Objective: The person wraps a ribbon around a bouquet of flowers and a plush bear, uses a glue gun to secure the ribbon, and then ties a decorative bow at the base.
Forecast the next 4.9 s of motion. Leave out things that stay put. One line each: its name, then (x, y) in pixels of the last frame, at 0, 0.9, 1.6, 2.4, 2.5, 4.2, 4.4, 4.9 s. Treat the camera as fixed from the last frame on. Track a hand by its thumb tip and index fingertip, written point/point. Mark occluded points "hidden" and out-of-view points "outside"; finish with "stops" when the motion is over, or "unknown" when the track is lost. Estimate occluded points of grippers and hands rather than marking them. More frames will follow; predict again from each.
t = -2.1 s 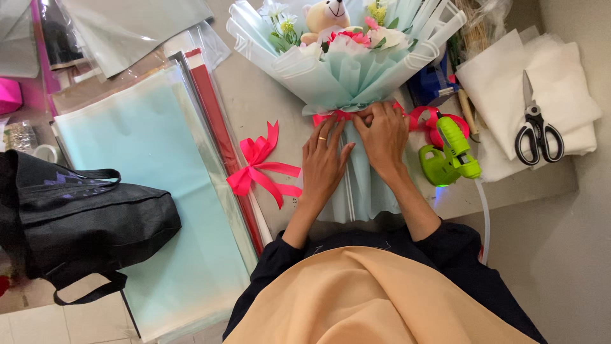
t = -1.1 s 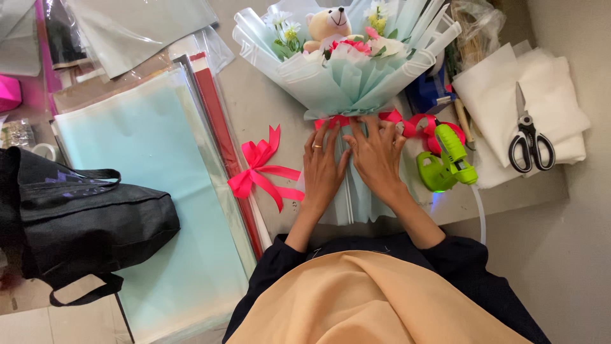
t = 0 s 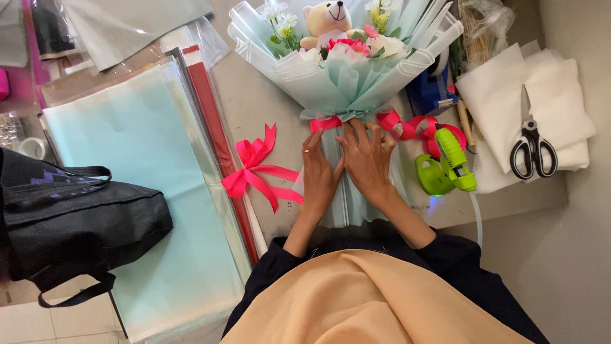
flower bouquet with plush bear in light blue wrap: (344, 86) (343, 86) (347, 85) (346, 84) (347, 83) (331, 95) stops
pink ribbon with roll: (407, 128) (409, 128) (412, 124) (409, 132) (410, 132) (414, 118) (415, 122) (422, 110)
left hand: (344, 156)/(322, 128) (347, 156)/(317, 123) (322, 126)/(314, 121) (342, 118)/(317, 111) (345, 118)/(318, 110) (323, 119)/(318, 120) (322, 122)/(314, 118) (342, 121)/(313, 108)
right hand: (336, 135)/(344, 121) (344, 138)/(345, 122) (388, 139)/(393, 136) (377, 135)/(383, 131) (374, 135)/(380, 131) (364, 113)/(364, 114) (376, 122)/(380, 120) (384, 113)/(387, 116)

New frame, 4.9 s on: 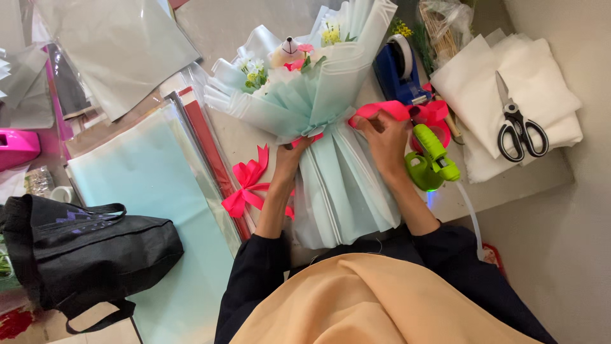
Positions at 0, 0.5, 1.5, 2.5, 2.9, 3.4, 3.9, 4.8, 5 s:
pink ribbon with roll: (390, 110) (387, 130) (406, 127) (415, 132) (416, 133) (388, 136) (394, 136) (389, 138) (388, 133)
green glue gun: (432, 158) (432, 158) (366, 149) (350, 144) (351, 146) (444, 148) (435, 160) stops
left hand: (317, 131)/(294, 125) (323, 132)/(290, 128) (317, 136)/(282, 133) (312, 136)/(281, 134) (314, 136)/(282, 134) (315, 138)/(285, 133) (322, 131)/(287, 128) (295, 134)/(285, 132) (295, 136)/(285, 133)
right hand: (355, 118)/(358, 120) (408, 193)/(412, 205) (364, 158)/(370, 148) (343, 153)/(365, 151) (346, 156)/(369, 154) (431, 147)/(433, 136) (414, 166)/(446, 155) (347, 159)/(335, 157) (339, 135)/(329, 136)

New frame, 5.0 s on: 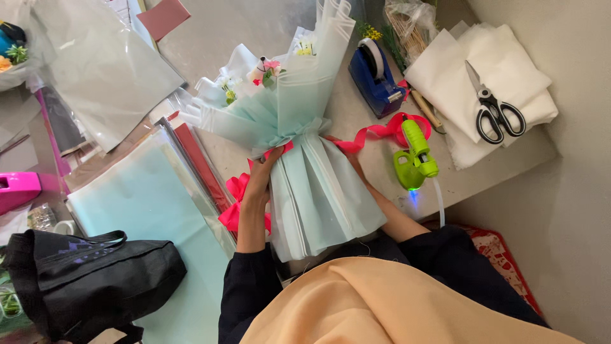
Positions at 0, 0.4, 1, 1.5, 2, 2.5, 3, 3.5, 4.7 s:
flower bouquet with plush bear in light blue wrap: (289, 120) (294, 121) (298, 125) stops
pink ribbon with roll: (370, 133) (363, 126) (361, 113) (350, 122) (350, 134) (342, 128) (341, 133) (341, 137) (340, 141)
left hand: (282, 146)/(273, 144) (288, 150)/(274, 144) (302, 148)/(271, 149) (306, 147)/(273, 151) (305, 144)/(270, 154) (302, 143)/(266, 153) (300, 143)/(267, 156) (299, 145)/(267, 158) (299, 145)/(276, 155)
right hand: (324, 139)/(315, 142) (332, 131)/(336, 137) (326, 147)/(333, 146) (328, 143)/(334, 144) (328, 155)/(335, 153) (321, 149)/(328, 148) (321, 148)/(326, 143) (319, 151)/(323, 149) (315, 157)/(320, 156)

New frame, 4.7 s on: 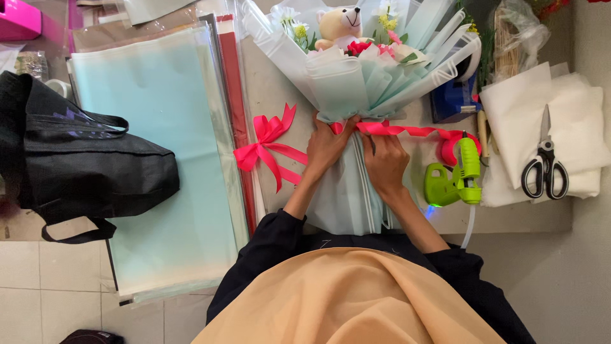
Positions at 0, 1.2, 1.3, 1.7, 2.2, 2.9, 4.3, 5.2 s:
pink ribbon with roll: (397, 130) (403, 125) (406, 128) (423, 138) (428, 133) (439, 142) (427, 147) (416, 142)
black and white scissors: (545, 153) (545, 153) (545, 153) (545, 153) (545, 153) (548, 157) (414, 166) (382, 174)
left hand: (359, 115)/(321, 113) (346, 132)/(311, 121) (346, 131)/(309, 119) (364, 147)/(338, 143) (359, 135)/(350, 130) (364, 135)/(369, 121) (361, 136)/(347, 134) (351, 130)/(350, 126)
right hand: (363, 134)/(368, 135) (356, 141)/(352, 132) (358, 147)/(354, 132) (367, 187)/(362, 170) (582, 199)/(574, 184) (537, 176)/(563, 172) (427, 164)/(417, 197) (391, 168)/(388, 197)

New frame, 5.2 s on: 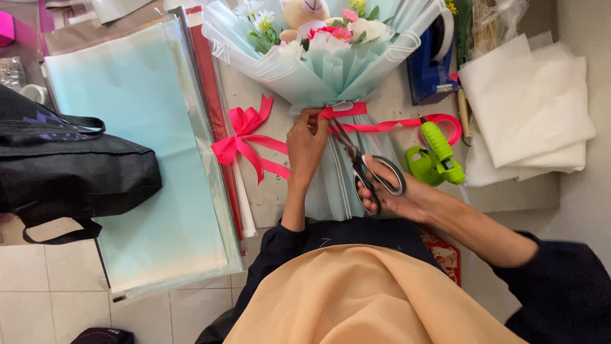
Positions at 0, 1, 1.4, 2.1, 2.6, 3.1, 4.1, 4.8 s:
black and white scissors: (358, 161) (356, 153) (357, 151) (354, 152) (353, 150) (352, 149) (354, 145) (352, 143)
left hand: (323, 117)/(323, 114) (338, 110)/(325, 119) (329, 114)/(324, 120) (326, 114)/(322, 119) (324, 114)/(321, 119) (326, 116)/(321, 121) (325, 113)/(321, 115) (321, 113)/(320, 113)
right hand: (364, 154)/(364, 183) (359, 148)/(357, 177) (360, 150)/(359, 176) (355, 153)/(356, 177) (353, 152)/(355, 175) (352, 150)/(353, 173) (352, 147)/(357, 168) (351, 143)/(357, 166)

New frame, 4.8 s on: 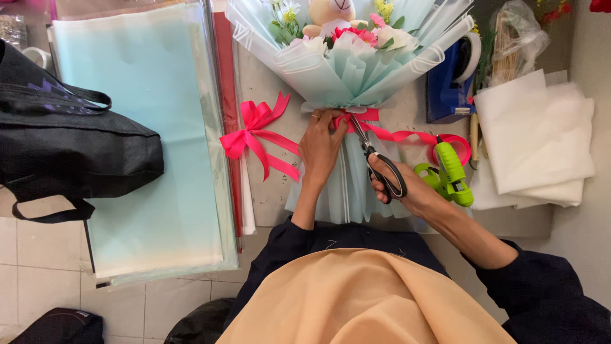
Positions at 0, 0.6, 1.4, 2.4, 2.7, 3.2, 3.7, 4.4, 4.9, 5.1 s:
pink ribbon with roll: (401, 136) (402, 136) (399, 136) (462, 150) stops
green glue gun: (450, 176) (450, 176) (450, 176) (450, 176) (450, 176) (450, 176) (462, 170) (389, 126) stops
black and white scissors: (370, 154) (372, 154) (372, 152) (546, 147) (533, 144) stops
left hand: (344, 120)/(342, 119) (344, 120)/(343, 120) (343, 120)/(342, 120) (404, 123)/(406, 119) (355, 124)/(306, 112) (361, 115)/(304, 94) (365, 121)/(300, 91) (359, 108)/(329, 60) stops
right hand: (370, 154)/(372, 176) (370, 154)/(373, 176) (369, 153)/(372, 176) (534, 168)/(573, 172) (543, 167)/(572, 162) (432, 206)/(462, 178) (446, 178)/(438, 168) (376, 136)/(395, 138) (374, 132)/(398, 137) (378, 135)/(401, 141)

